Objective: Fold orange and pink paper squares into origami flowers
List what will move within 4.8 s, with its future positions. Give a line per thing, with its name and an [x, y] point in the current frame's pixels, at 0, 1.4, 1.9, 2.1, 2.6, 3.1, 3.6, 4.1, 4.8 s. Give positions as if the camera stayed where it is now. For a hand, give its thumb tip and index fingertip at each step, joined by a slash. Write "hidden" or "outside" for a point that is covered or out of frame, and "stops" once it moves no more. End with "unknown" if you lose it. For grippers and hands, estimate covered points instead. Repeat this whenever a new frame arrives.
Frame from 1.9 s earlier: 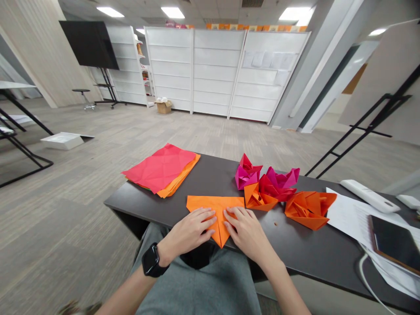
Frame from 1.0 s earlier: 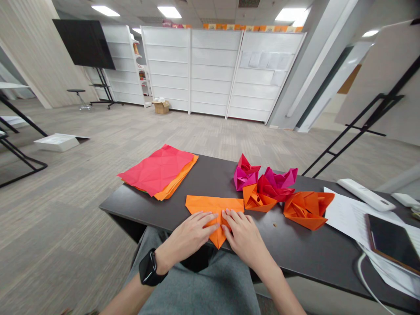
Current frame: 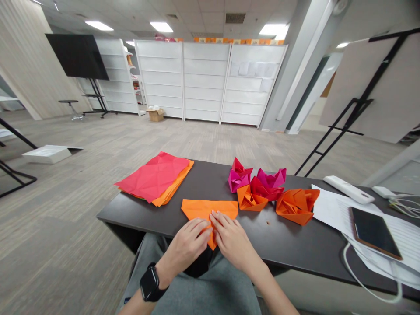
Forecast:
orange folded paper sheet: [210, 217] [212, 218] [210, 218] [212, 217] [213, 218] [212, 237] [212, 236] [208, 236] [209, 240]
left hand: [206, 238]/[215, 232] [208, 223]/[213, 223] [208, 228]/[214, 225] [210, 228]/[214, 221] [206, 228]/[206, 211] [190, 243]/[198, 228] [181, 237]/[188, 235] [174, 241]/[187, 235] [177, 249]/[187, 240]
right hand: [217, 230]/[208, 216] [218, 226]/[211, 209] [216, 226]/[215, 219] [219, 227]/[213, 220] [235, 233]/[230, 219] [231, 259]/[229, 232] [241, 254]/[228, 231] [229, 248]/[220, 230] [231, 240]/[221, 231]

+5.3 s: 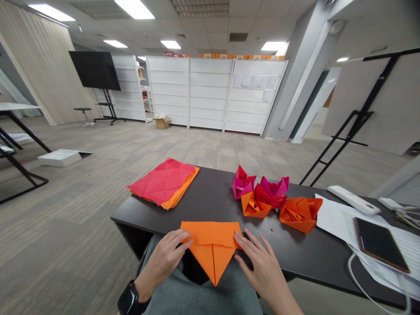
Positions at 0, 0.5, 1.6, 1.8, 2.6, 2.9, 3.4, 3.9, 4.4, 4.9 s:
orange folded paper sheet: [212, 245] [209, 244] [207, 247] [208, 248] [215, 225] [215, 227] [215, 221] stops
left hand: [184, 246]/[193, 243] [191, 250]/[199, 244] [191, 250]/[202, 242] [180, 251]/[193, 241] [193, 217]/[197, 215] [191, 240]/[197, 232] [192, 218]/[194, 218] [188, 230]/[200, 223] [194, 240]/[200, 225] [186, 231]/[187, 217]
right hand: [239, 256]/[233, 236] [243, 256]/[236, 237] [239, 260]/[230, 241] [236, 259]/[230, 240] [242, 231]/[232, 229] [237, 248]/[231, 234] [244, 230]/[237, 227] [248, 243]/[234, 230] [237, 251]/[235, 230] [241, 241]/[238, 236]

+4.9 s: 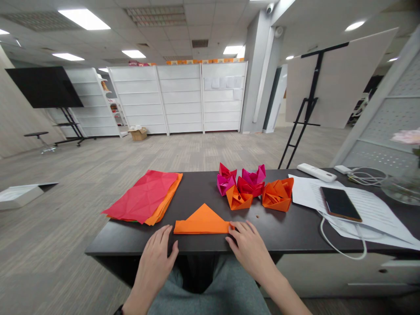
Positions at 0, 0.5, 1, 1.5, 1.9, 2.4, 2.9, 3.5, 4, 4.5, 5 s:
orange folded paper sheet: [203, 222] [202, 221] [200, 217] [201, 217] [200, 216] [205, 226] [203, 231] [200, 222] [196, 219] [195, 232] [201, 235]
left hand: [176, 241]/[175, 227] [181, 241]/[186, 228] [182, 241]/[188, 227] [180, 241]/[183, 225] [202, 217]/[198, 219] [185, 227]/[192, 222] [184, 226]/[193, 219] [200, 220]/[201, 206] [195, 224]/[195, 219] [175, 235]/[171, 222] [176, 242]/[175, 235]
right hand: [231, 236]/[228, 231] [213, 230]/[215, 227] [212, 227]/[211, 228] [219, 222]/[215, 226] [210, 222]/[203, 225] [224, 217]/[219, 222] [218, 224]/[206, 219] [202, 220]/[195, 205] [204, 229]/[190, 213] [211, 241]/[193, 232] [228, 240]/[229, 228]

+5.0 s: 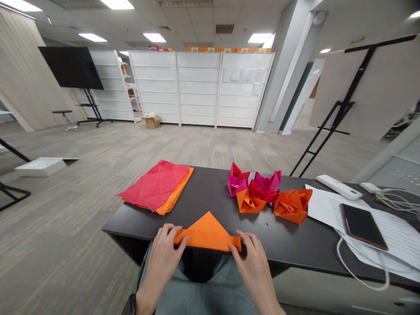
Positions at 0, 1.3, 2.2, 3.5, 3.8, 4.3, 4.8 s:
orange folded paper sheet: [208, 234] [208, 220] [210, 219] [209, 217] [211, 215] [210, 214] [209, 211]
left hand: [183, 236]/[182, 229] [187, 226]/[187, 218] [186, 223]/[189, 216] [185, 218]/[187, 219] [185, 216]/[187, 217] [186, 214]/[181, 207] [185, 215]/[179, 207]
right hand: [235, 243]/[236, 232] [234, 230]/[232, 228] [234, 230]/[233, 228] [234, 225]/[231, 225] [236, 224]/[234, 225] [235, 222]/[237, 214] [233, 220]/[238, 212]

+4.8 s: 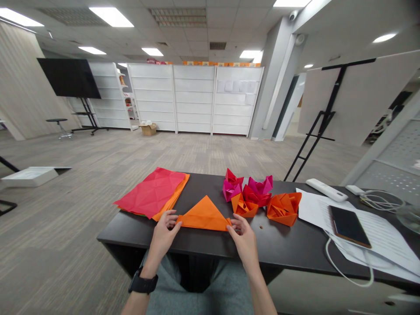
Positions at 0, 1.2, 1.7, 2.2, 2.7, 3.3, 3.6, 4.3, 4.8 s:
orange folded paper sheet: [205, 216] [203, 218] [203, 220] [208, 223] [206, 230] [208, 225] [205, 219] [204, 216] [205, 216]
left hand: [182, 221]/[176, 213] [182, 221]/[177, 214] [181, 222]/[176, 215] [181, 224]/[177, 218] [180, 225]/[183, 227] [184, 225]/[186, 225] [185, 222]/[184, 217] [183, 222]/[179, 216] [183, 221]/[180, 216]
right hand: [228, 224]/[233, 216] [237, 220]/[235, 221] [226, 228]/[227, 218] [228, 230]/[229, 225] [227, 236]/[218, 219] [220, 229]/[217, 227] [222, 225]/[229, 212] [228, 222]/[231, 219] [227, 221]/[222, 221]

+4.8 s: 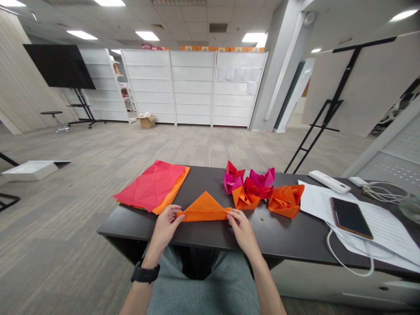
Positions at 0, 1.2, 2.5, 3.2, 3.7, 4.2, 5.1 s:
orange folded paper sheet: [205, 209] [208, 208] [208, 233] [206, 240] [207, 204] [207, 198] [205, 203]
left hand: [184, 215]/[180, 209] [183, 214]/[178, 210] [180, 223]/[193, 225] [182, 231]/[193, 232] [185, 211]/[184, 203] [186, 207]/[184, 203] [184, 206]/[182, 203]
right hand: [228, 214]/[223, 214] [230, 214]/[231, 205] [235, 229]/[221, 226] [234, 237]/[219, 235] [228, 212]/[226, 210] [231, 204]/[231, 206] [228, 209]/[226, 203]

